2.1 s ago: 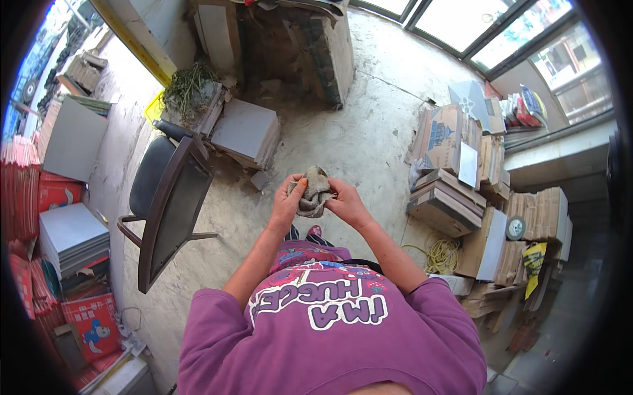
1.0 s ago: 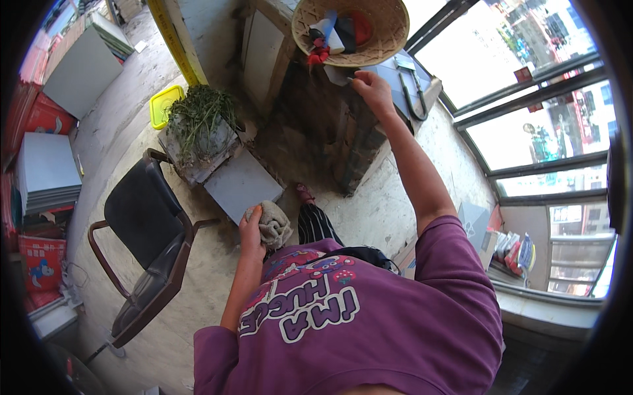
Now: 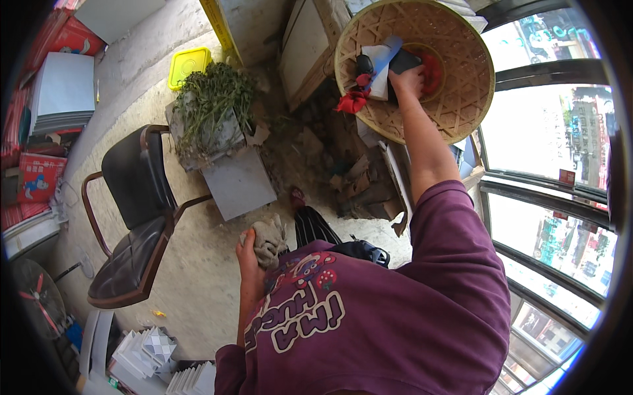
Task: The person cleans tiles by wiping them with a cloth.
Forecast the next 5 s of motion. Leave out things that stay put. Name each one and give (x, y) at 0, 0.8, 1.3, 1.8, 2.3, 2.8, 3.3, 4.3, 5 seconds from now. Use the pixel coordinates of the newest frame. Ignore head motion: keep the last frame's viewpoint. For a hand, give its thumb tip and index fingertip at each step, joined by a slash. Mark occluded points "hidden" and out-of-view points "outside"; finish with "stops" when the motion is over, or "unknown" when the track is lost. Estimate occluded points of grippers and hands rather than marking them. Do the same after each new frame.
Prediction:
grey-beige cleaning cloth: (268, 240) (269, 241) (268, 240) (270, 248) (272, 249) (281, 246) (282, 244) (283, 239) (278, 248)
left hand: (250, 230)/(254, 230) (250, 227)/(253, 227) (248, 232)/(251, 231) (252, 238)/(255, 237) (252, 241)/(256, 240) (262, 236)/(265, 235) (265, 234)/(267, 233) (265, 229)/(267, 227) (259, 240)/(264, 239)
right hand: (387, 70)/(424, 67) (395, 80)/(421, 73) (399, 81)/(429, 76) (401, 84)/(431, 77) (400, 83)/(427, 76) (397, 84)/(426, 75) (397, 83)/(426, 75) (397, 73)/(428, 67) (399, 70)/(430, 57)

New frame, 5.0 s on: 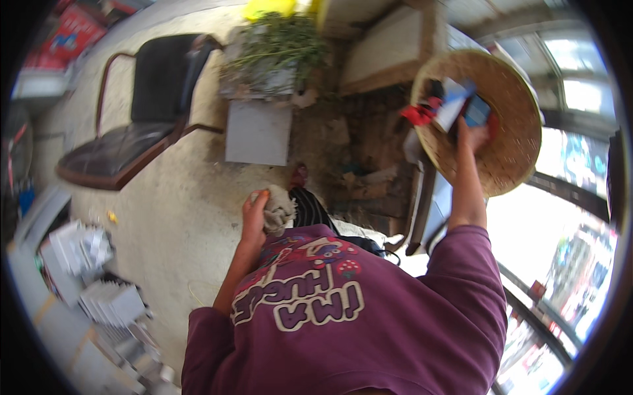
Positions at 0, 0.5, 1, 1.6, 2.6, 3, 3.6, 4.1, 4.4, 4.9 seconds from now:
grey-beige cleaning cloth: (278, 208) (258, 235) (243, 273) (210, 291) (148, 306) (124, 306) (114, 312) (113, 309) (115, 319) (119, 336)
left hand: (264, 191)/(268, 192) (241, 227)/(246, 225) (225, 269)/(230, 265) (192, 297)/(195, 292) (155, 320)/(156, 316) (134, 311)/(134, 307) (114, 317)/(112, 314) (111, 321)/(109, 322) (122, 330)/(121, 330) (129, 341)/(129, 342)
right hand: (461, 114)/(491, 119) (463, 113)/(482, 112) (426, 107)/(448, 100) (217, 286)/(204, 282) (131, 292)/(133, 290) (114, 305)/(115, 304) (114, 306)/(112, 305) (111, 294)/(113, 295) (107, 308)/(108, 309) (110, 330)/(111, 331)

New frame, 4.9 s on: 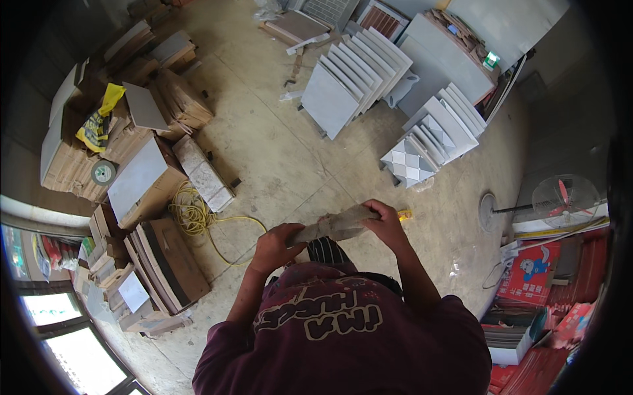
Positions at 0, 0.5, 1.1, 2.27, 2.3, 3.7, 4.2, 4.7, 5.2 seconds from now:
grey-beige cleaning cloth: (333, 226) (334, 120) (280, 68) outside outside outside outside outside outside
left hand: (305, 245)/(302, 228) (316, 134)/(314, 134) (250, 56)/(249, 51) (227, 6)/(223, 4) (227, 6)/(223, 3) outside outside outside outside
right hand: (361, 221)/(360, 207) (358, 113)/(355, 101) (309, 68)/(307, 67) outside outside outside outside outside outside

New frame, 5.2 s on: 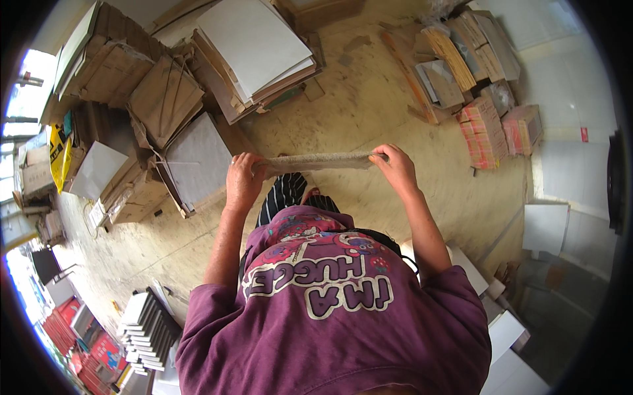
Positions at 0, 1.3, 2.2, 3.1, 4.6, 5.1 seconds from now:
grey-beige cleaning cloth: (316, 161) (271, 51) (247, 38) (239, 1) (211, 31) (237, 9)
left hand: (262, 168)/(260, 162) (279, 86)/(260, 72) (252, 53)/(235, 49) (242, 10)/(233, 4) (253, 52)/(237, 42) (254, 52)/(237, 42)
right hand: (373, 157)/(378, 154) (297, 65)/(295, 57) (260, 47)/(255, 39) (247, 5)/outside (208, 36)/(203, 24) (238, 4)/outside

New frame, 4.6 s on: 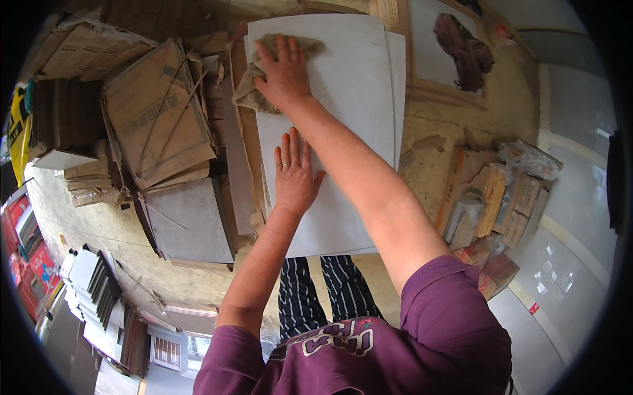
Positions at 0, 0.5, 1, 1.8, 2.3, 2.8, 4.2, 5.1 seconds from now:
grey-beige cleaning cloth: (269, 69) (343, 47) (250, 65) (368, 92) (277, 38) (285, 95) (311, 172) (340, 100)
right hand: (258, 77)/(262, 42) (350, 37)/(349, 15) (249, 59)/(232, 47) (378, 92)/(375, 67) (278, 29)/(279, 7) (293, 99)/(268, 87) (325, 186)/(323, 162) (370, 98)/(368, 78)

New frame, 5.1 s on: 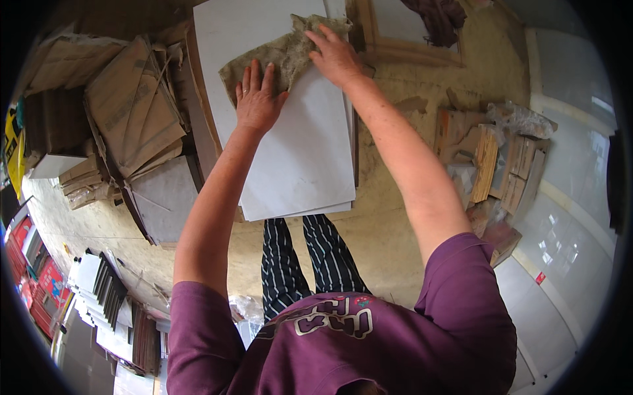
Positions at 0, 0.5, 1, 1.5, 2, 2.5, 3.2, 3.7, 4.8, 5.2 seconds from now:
grey-beige cleaning cloth: (285, 57) (302, 119) (285, 66) (275, 100) (281, 185) (296, 140) (262, 204) (333, 202) (319, 162) (309, 169)
left hand: (283, 93)/(272, 64) (297, 150)/(290, 116) (277, 89)/(271, 59) (267, 127)/(253, 96) (281, 215)/(263, 189) (304, 166)/(286, 137) (247, 218)/(246, 204) (339, 214)/(336, 206) (282, 213)/(266, 190) (283, 215)/(266, 190)
right hand: (315, 50)/(311, 33) (331, 146)/(334, 120) (310, 81)/(319, 53) (299, 115)/(301, 88) (306, 195)/(300, 171) (326, 147)/(328, 126) (286, 219)/(281, 210) (366, 204)/(369, 194) (325, 173)/(315, 158) (307, 192)/(294, 177)

